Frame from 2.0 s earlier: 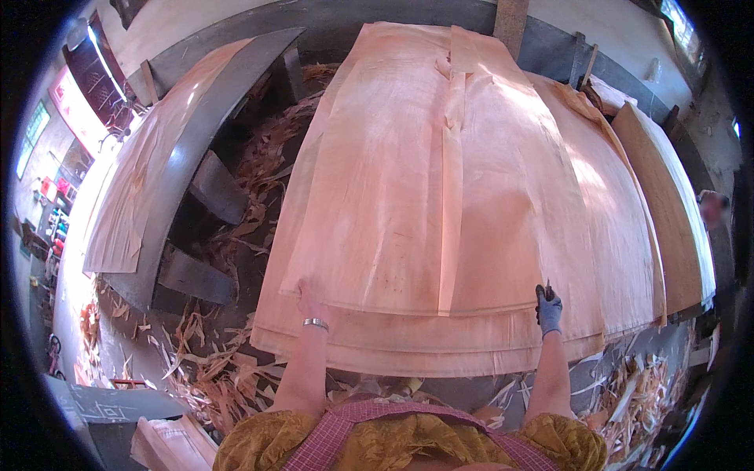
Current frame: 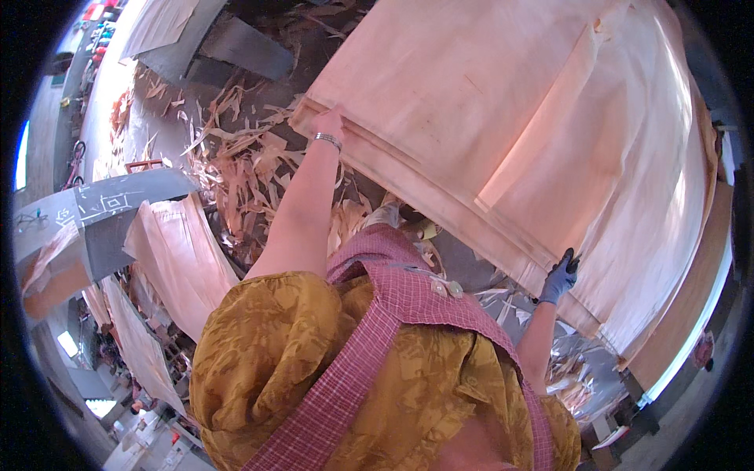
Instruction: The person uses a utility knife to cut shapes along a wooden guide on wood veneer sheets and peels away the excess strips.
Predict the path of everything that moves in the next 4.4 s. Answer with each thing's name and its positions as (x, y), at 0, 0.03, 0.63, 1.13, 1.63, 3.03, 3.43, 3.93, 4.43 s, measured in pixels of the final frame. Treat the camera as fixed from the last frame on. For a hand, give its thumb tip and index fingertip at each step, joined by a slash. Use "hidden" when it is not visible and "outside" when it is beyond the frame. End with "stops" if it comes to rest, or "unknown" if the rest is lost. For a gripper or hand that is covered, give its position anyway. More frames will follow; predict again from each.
large creased veneer sheet: (530, 118) (529, 120) (504, 124) (535, 87) (584, 81) (573, 81) (569, 69) stops
utility knife: (574, 263) (571, 264) (557, 264) hidden hidden hidden hidden hidden hidden
long thin bamboo stick: hidden hidden hidden (527, 288) (514, 272) (543, 220) (557, 184) (604, 158) (649, 203)
left hand: (341, 105)/(338, 111) (341, 105)/(338, 112) (331, 106)/(331, 114) (446, 170)/(438, 134) (480, 151)/(482, 121) (582, 233)/(592, 221) (587, 232)/(594, 219) (582, 216)/(610, 170) (534, 168)/(523, 125)
right hand: (570, 250)/(563, 262) (568, 251)/(561, 263) (555, 253)/(549, 262) (512, 300)/(511, 305) (494, 290)/(490, 297) (463, 311)/(463, 315) (461, 322)/(464, 321) (478, 334)/(476, 339) (527, 366)/(521, 373)

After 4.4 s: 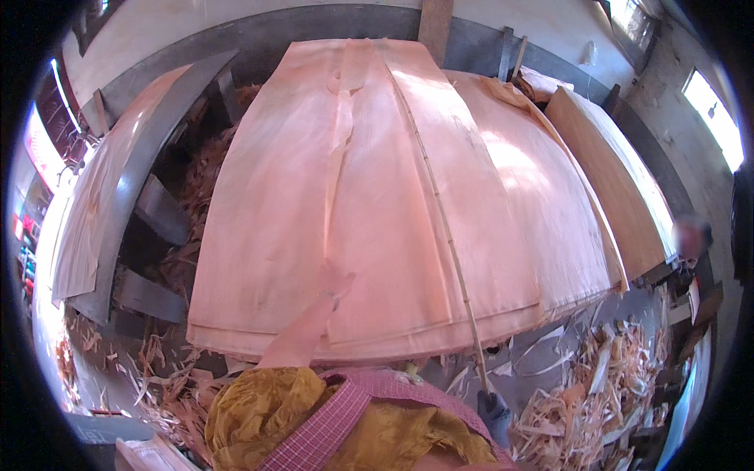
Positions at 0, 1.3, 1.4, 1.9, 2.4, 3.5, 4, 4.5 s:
large creased veneer sheet: (353, 183) (337, 179) (337, 179) (359, 175) (375, 174) (404, 180) (361, 187) (361, 187)
utility knife: hidden (497, 297) (494, 291) (472, 281) hidden (543, 234) (534, 194) (515, 262)
long thin bamboo stick: (438, 206) (428, 161) (425, 158) (424, 165) hidden (517, 162) (511, 132) (472, 156)
left hand: (352, 275)/(326, 255) (330, 265)/(326, 264) (330, 260)/(326, 258) (374, 235)/(364, 231) (473, 210)/(467, 201) (524, 230)/(517, 225) (475, 280)/(472, 272) (460, 282)/(457, 275)
right hand: (482, 394)/(487, 404) (489, 302)/(492, 318) (484, 293)/(488, 308) (462, 281)/(464, 294) (454, 268)/(451, 280) (538, 231)/(540, 237) (531, 192)/(535, 198) (508, 260)/(510, 269)

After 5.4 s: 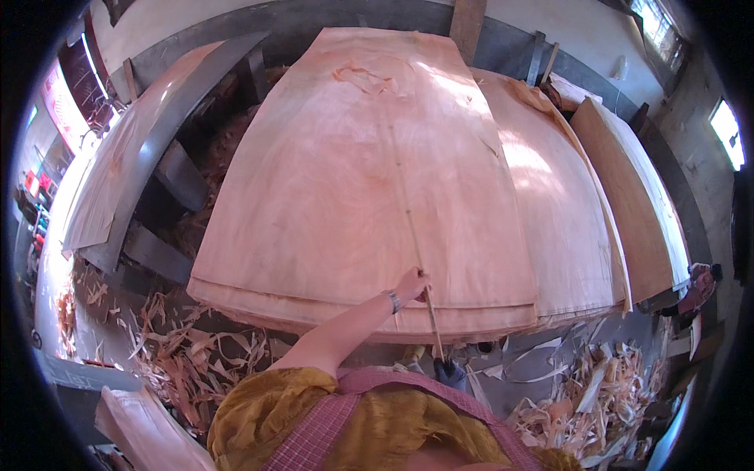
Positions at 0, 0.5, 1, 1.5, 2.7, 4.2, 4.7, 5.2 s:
utility knife: hidden hidden (409, 350) (351, 349) (249, 221) (215, 86) (187, 79) (191, 78)
long thin bamboo stick: (406, 206) (385, 304) (318, 220) (301, 246) hidden hidden hidden hidden
small curled veneer shaving: (363, 79) (309, 65) (255, 102) hidden hidden hidden hidden hidden
large veneer sheet with a hole and tape tabs: (127, 147) (127, 147) (127, 147) (127, 147) (127, 147) (127, 147) (150, 120) (156, 112)
left hand: (429, 275)/(425, 279) (395, 304)/(392, 308) (354, 273)/(353, 280) (310, 268)/(309, 270) (118, 271)/(121, 272) (138, 157)/(132, 161) (169, 104)/(163, 101) unknown
right hand: (437, 362)/(440, 368) (419, 379)/(426, 380) (400, 353)/(402, 348) (341, 347)/(344, 348) (244, 217)/(247, 227) (214, 88)/(215, 85) (188, 79)/(187, 77) (191, 77)/(188, 76)

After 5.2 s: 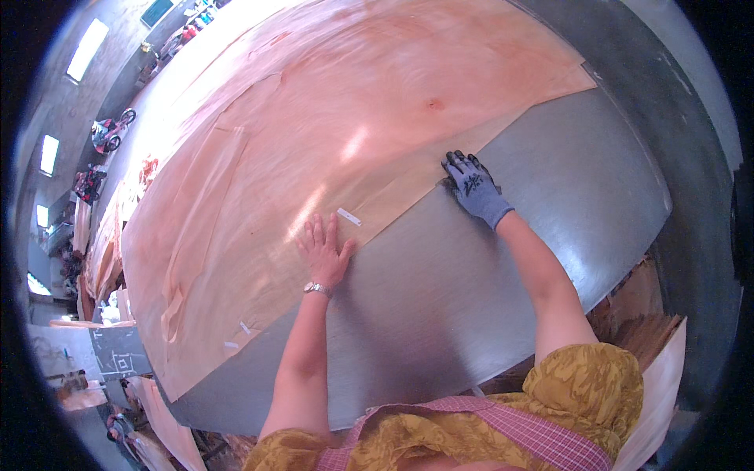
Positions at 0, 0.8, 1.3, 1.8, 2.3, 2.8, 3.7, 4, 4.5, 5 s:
utility knife: (449, 184) (525, 103) (543, 94) (539, 98) (552, 128) (593, 71) (601, 41) (639, 87) (684, 221) (659, 202)
large veneer sheet with a hole and tape tabs: (324, 147) (338, 146) (343, 140) (335, 135) (346, 128) (370, 91) (383, 80) (399, 104) (443, 198) (399, 231)
right hand: (451, 182)/(448, 162) (514, 106)/(519, 115) (522, 91)/(525, 100) (523, 91)/(520, 104) (540, 129)/(534, 128) (584, 65)/(580, 69) (585, 39)/(584, 43) (628, 84)/(624, 84) (676, 216)/(669, 214) (662, 200)/(667, 194)

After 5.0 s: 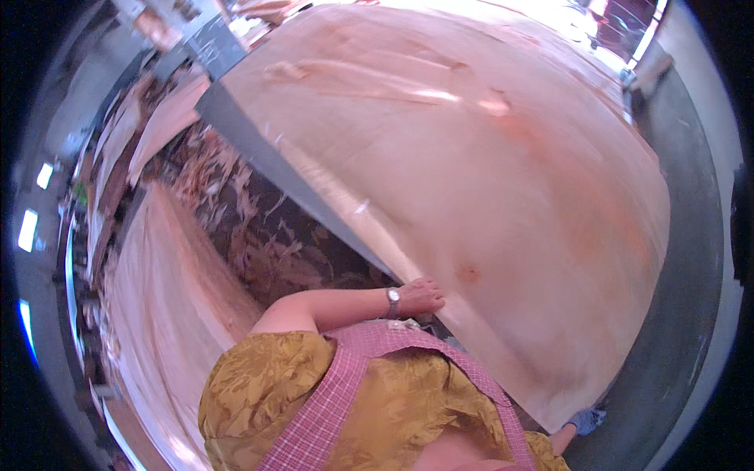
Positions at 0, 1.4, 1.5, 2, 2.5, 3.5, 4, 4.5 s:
utility knife: (601, 410) (435, 182) (434, 184) (442, 189) (449, 194) (292, 119) (240, 153) (479, 226)
large veneer sheet with a hole and tape tabs: (471, 183) (427, 171) (431, 173) (412, 175) (419, 167) (408, 145) (401, 160) (431, 159)
tapered veneer offcut with curled tail: (359, 80) (359, 80) (359, 80) (359, 80) (359, 80) (348, 119) (322, 144) (344, 157)
left hand: (441, 312)/(444, 306) (275, 125)/(276, 129) (275, 128)/(277, 131) (274, 160)/(276, 161) (246, 143)/(251, 148) (237, 132)/(241, 137) (210, 157)/(209, 163) (311, 156)/(315, 134)
right hand: (604, 410)/(612, 415) (436, 177)/(447, 168) (435, 179)/(447, 169) (460, 230)/(470, 219) (446, 196)/(459, 189) (294, 118)/(300, 112) (242, 152)/(252, 149) (477, 227)/(492, 228)

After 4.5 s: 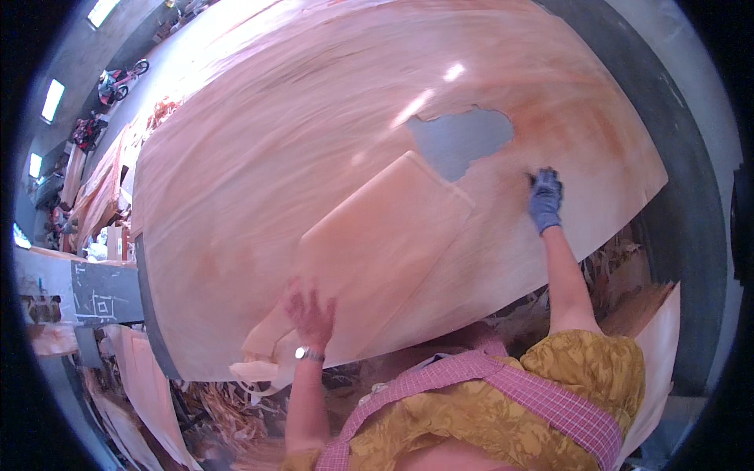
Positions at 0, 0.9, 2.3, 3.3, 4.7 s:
utility knife: (531, 179) (494, 210) (572, 69) (563, 139) (464, 230)
large veneer sheet with a hole and tape tabs: (371, 177) (427, 219) stops
tapered veneer offcut with curled tail: (371, 259) (406, 278) (422, 111) (461, 190) (473, 187)
left hand: (331, 300)/(310, 277) (389, 307)/(371, 300) (309, 139)/(313, 125) (382, 230)/(377, 234) (384, 211)/(375, 198)
right hand: (533, 181)/(541, 171) (494, 206)/(496, 190) (559, 62)/(553, 63) (560, 143)/(562, 140) (479, 231)/(476, 222)

